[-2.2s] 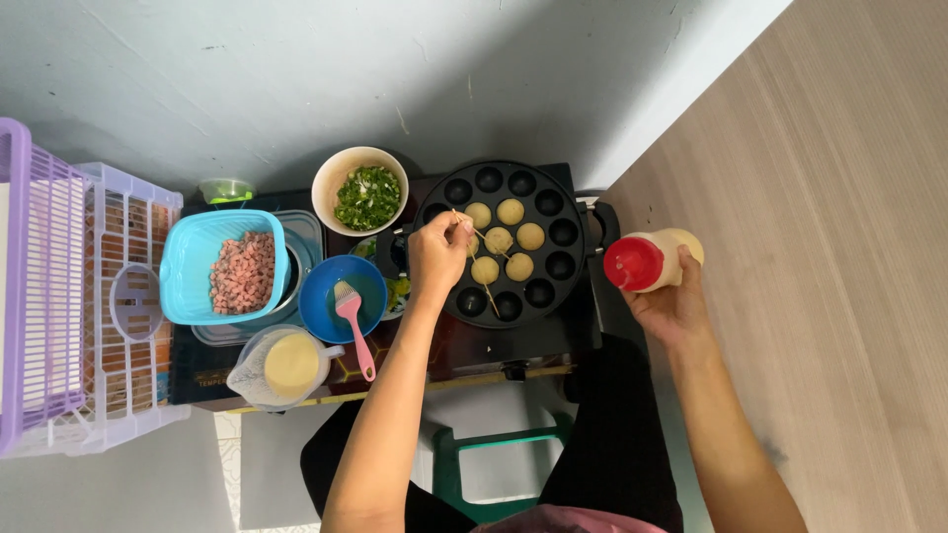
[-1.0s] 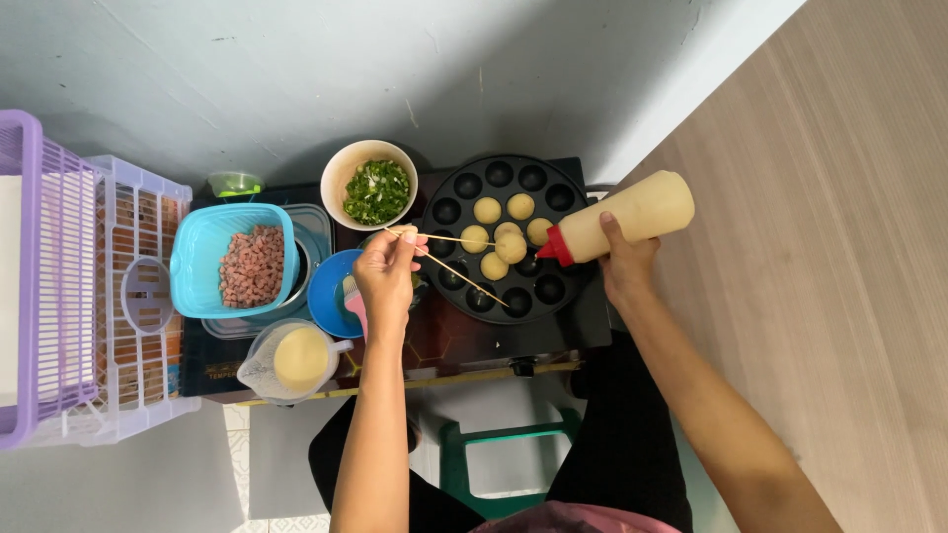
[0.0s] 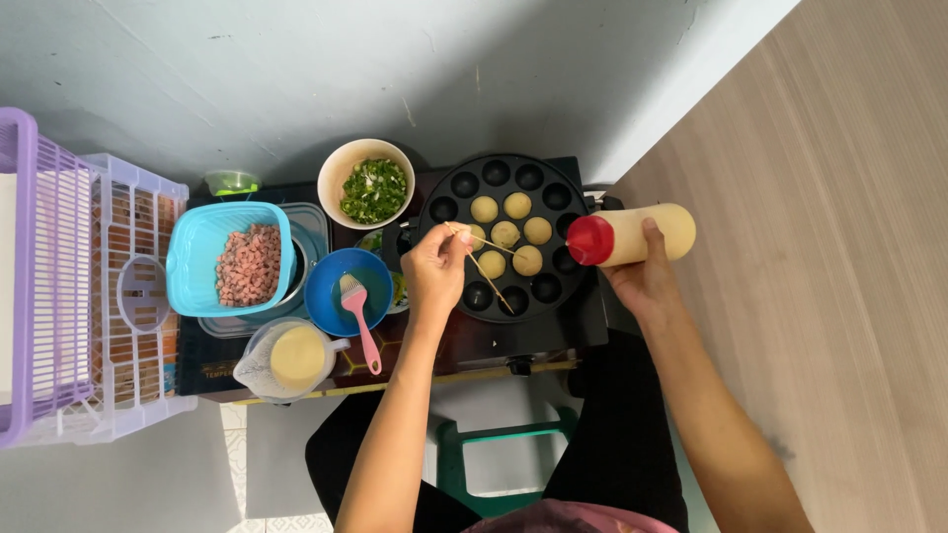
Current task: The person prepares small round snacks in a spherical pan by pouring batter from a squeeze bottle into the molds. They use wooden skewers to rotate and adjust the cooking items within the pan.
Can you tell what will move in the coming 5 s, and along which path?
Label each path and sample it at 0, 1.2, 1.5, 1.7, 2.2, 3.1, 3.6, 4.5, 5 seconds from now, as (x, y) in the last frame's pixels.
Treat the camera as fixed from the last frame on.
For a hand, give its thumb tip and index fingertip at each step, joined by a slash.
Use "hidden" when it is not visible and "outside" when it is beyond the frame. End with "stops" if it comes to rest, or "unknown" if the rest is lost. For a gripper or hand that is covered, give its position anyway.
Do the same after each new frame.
squeeze bottle of batter with red cap: (633, 235) (439, 379) (396, 334) (401, 325) (412, 331) stops
wooden skewer: (483, 241) (537, 218) (540, 215) (543, 214) hidden hidden hidden (478, 206) (464, 195)
wooden skewer: (484, 274) hidden hidden hidden hidden (535, 254) (566, 229) (590, 203) (507, 380)
left hand: (464, 234)/(466, 235) (533, 229)/(531, 235) (534, 228)/(529, 239) (535, 224)/(526, 237) (544, 229)/(540, 239) (525, 224)/(524, 224) (522, 220)/(520, 220) (466, 174)/(462, 173) (444, 165)/(450, 170)
right hand: (649, 212)/(627, 220) (448, 336)/(427, 361) (441, 316)/(418, 343) (443, 310)/(417, 334) (539, 315)/(545, 301) (537, 246)/(539, 248) (559, 228)/(555, 238) (592, 195)/(577, 210) (486, 367)/(474, 375)

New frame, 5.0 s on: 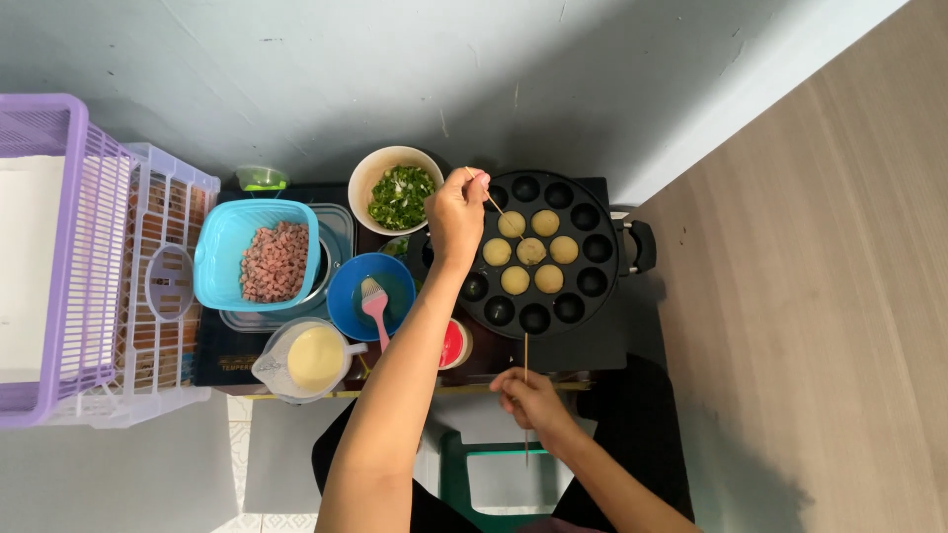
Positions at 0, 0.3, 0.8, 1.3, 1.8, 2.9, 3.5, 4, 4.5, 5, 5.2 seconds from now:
squeeze bottle of batter with red cap: (455, 342) (455, 342) (445, 340) (429, 377) (662, 361) (661, 220) (623, 205) (617, 196) (618, 195) (641, 251) (626, 339)
wooden skewer: (499, 209) (500, 206) (496, 210) (475, 216) (488, 219) (459, 232) (441, 224) (439, 223) (440, 223) (458, 222) (461, 222)
wooden skewer: (526, 397) (492, 383) (461, 376) (459, 409) (656, 402) (652, 269) (621, 253) (625, 239) (626, 237) (654, 302) (640, 401)
round batter ball: (530, 252) (529, 252) (529, 251) (527, 250) (527, 250) (522, 230) (508, 216) (506, 215) (506, 213) (521, 228) (523, 233)
left hand: (482, 178)/(487, 183) (490, 176)/(492, 181) (482, 182)/(484, 186) (447, 184)/(449, 184) (466, 196)/(471, 199) (424, 228)/(426, 226) (399, 227)/(403, 223) (397, 225)/(400, 222) (397, 224)/(400, 221) (424, 216)/(429, 213) (433, 213)/(438, 211)
right hand: (505, 381)/(493, 389) (478, 367)/(471, 357) (483, 324)/(452, 355) (467, 339)/(456, 378) (696, 338)/(642, 340) (703, 194)/(662, 217) (638, 181)/(628, 208) (620, 179)/(635, 205) (623, 179)/(635, 205) (679, 208)/(649, 247) (655, 300)/(620, 335)

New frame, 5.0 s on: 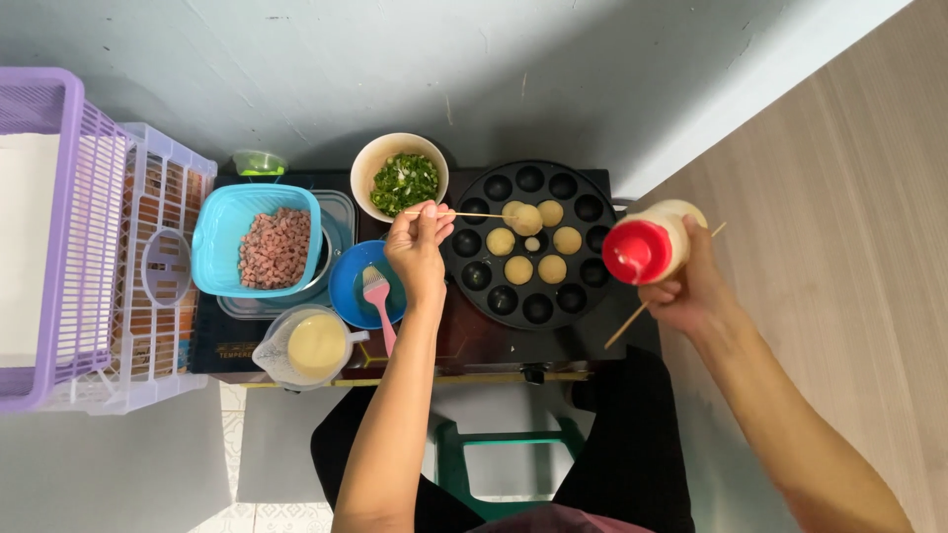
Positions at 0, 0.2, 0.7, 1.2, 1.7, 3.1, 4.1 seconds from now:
squeeze bottle of batter with red cap: (652, 244) (636, 328) (465, 406) (448, 356) (456, 330) (467, 335) (467, 335)
wooden skewer: (462, 213) (466, 214) (495, 216) (506, 211) (503, 220) (519, 236) (524, 213)
wooden skewer: (656, 296) (641, 392) (485, 453) (456, 396) (467, 387) (603, 240) (653, 273)
round batter ball: (526, 221) (528, 225) (534, 238) stops
left hand: (428, 207)/(433, 204) (438, 204)/(443, 202) (472, 200)/(480, 201) (492, 195)/(495, 195) (491, 203)/(494, 203) (511, 212)/(513, 215) (495, 188)/(499, 187)
right hand: (684, 204)/(652, 241) (658, 293)/(622, 328) (475, 371)/(465, 418) (460, 337)/(455, 367) (483, 316)/(446, 360) (600, 223)/(577, 242) (667, 250)/(633, 282)

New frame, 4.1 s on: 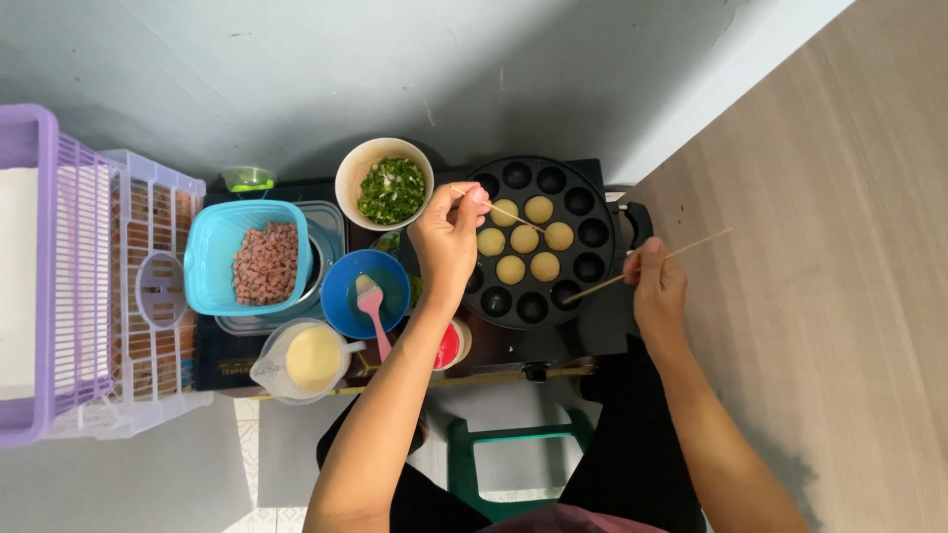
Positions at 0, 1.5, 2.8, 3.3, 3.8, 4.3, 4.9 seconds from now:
squeeze bottle of batter with red cap: (453, 342) (574, 394) (720, 320) (721, 320) stops
wooden skewer: (507, 213) (489, 214) (536, 203) (544, 208) (514, 193) (536, 206) (554, 233)
wooden skewer: (647, 265) (565, 442) (676, 364) stops
left hand: (475, 190)/(480, 188) (456, 202)/(463, 198) (523, 187)/(527, 185) (535, 196)/(539, 194) (495, 179)/(500, 177) (523, 194)/(526, 193) (541, 221)/(548, 218)
right hand: (660, 241)/(627, 274) (601, 361)/(545, 376) (720, 313)/(695, 312) stops

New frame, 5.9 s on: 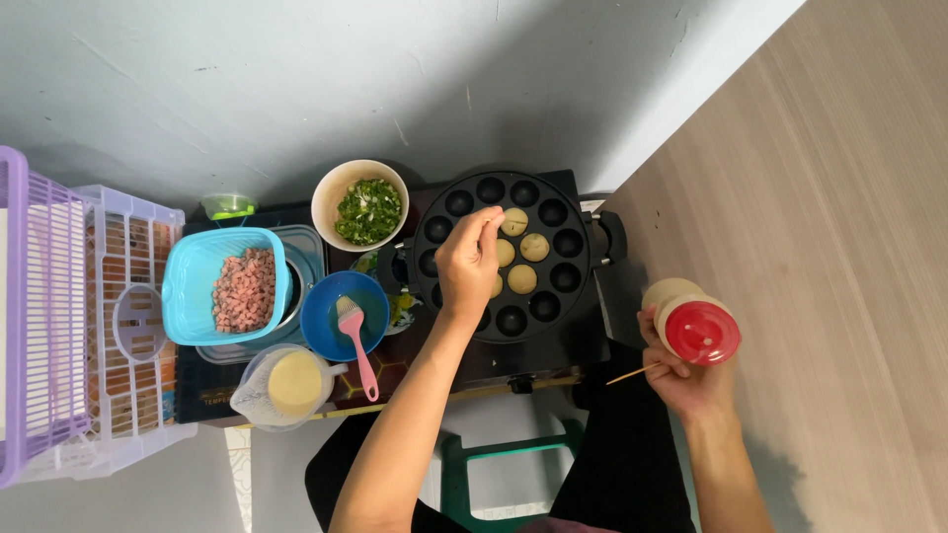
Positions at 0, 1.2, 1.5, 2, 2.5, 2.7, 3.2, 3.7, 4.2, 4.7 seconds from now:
squeeze bottle of batter with red cap: (692, 321) (676, 328) stops
wooden skewer: (512, 221) (470, 292) (447, 282) (443, 272) (442, 259) (445, 262) (416, 257) stops
left hand: (495, 213)/(502, 212) (454, 281)/(459, 278) (426, 280)/(432, 278) (424, 270)/(431, 267) (425, 262)/(431, 258) (425, 261)/(430, 260) (389, 252)/(391, 250) (391, 253)/(393, 251) (396, 259)/(399, 256) (392, 247)/(393, 245)
right hand: (702, 312)/(676, 312) (680, 318)/(655, 319) (682, 318)/(659, 322) (681, 317)/(658, 321) (679, 313)/(657, 315) stops

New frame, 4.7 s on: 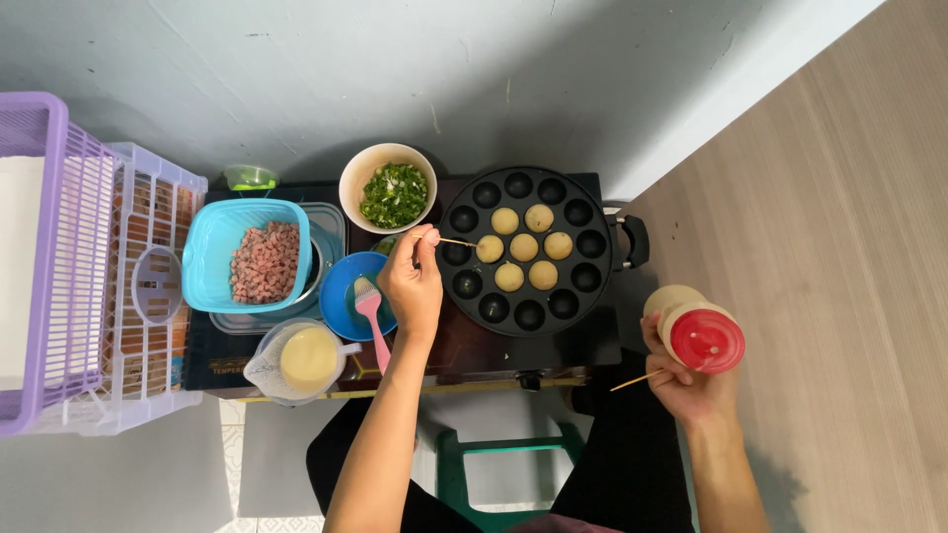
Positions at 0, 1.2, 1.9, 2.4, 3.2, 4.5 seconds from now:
squeeze bottle of batter with red cap: (696, 330) (591, 219) (576, 195) (581, 194) (585, 204) (459, 390)
wooden skewer: (453, 241) (401, 244) (382, 248) (383, 247) (409, 248) (483, 241)
wooden skewer: (662, 372) (586, 260) (590, 234) (593, 233) (588, 245) (483, 427)
round batter ball: (489, 249) (473, 229) (456, 226) (456, 227) (477, 235) (491, 248)
left hand: (429, 229)/(430, 227) (359, 249)/(363, 246) (335, 256)/(341, 252) (337, 257)/(343, 251) (366, 250)/(370, 247) (477, 229)/(482, 222)
right hand: (700, 317)/(677, 322) (606, 198)/(589, 222) (562, 184)/(582, 204) (573, 182)/(584, 205) (596, 179)/(586, 211) (474, 359)/(454, 395)

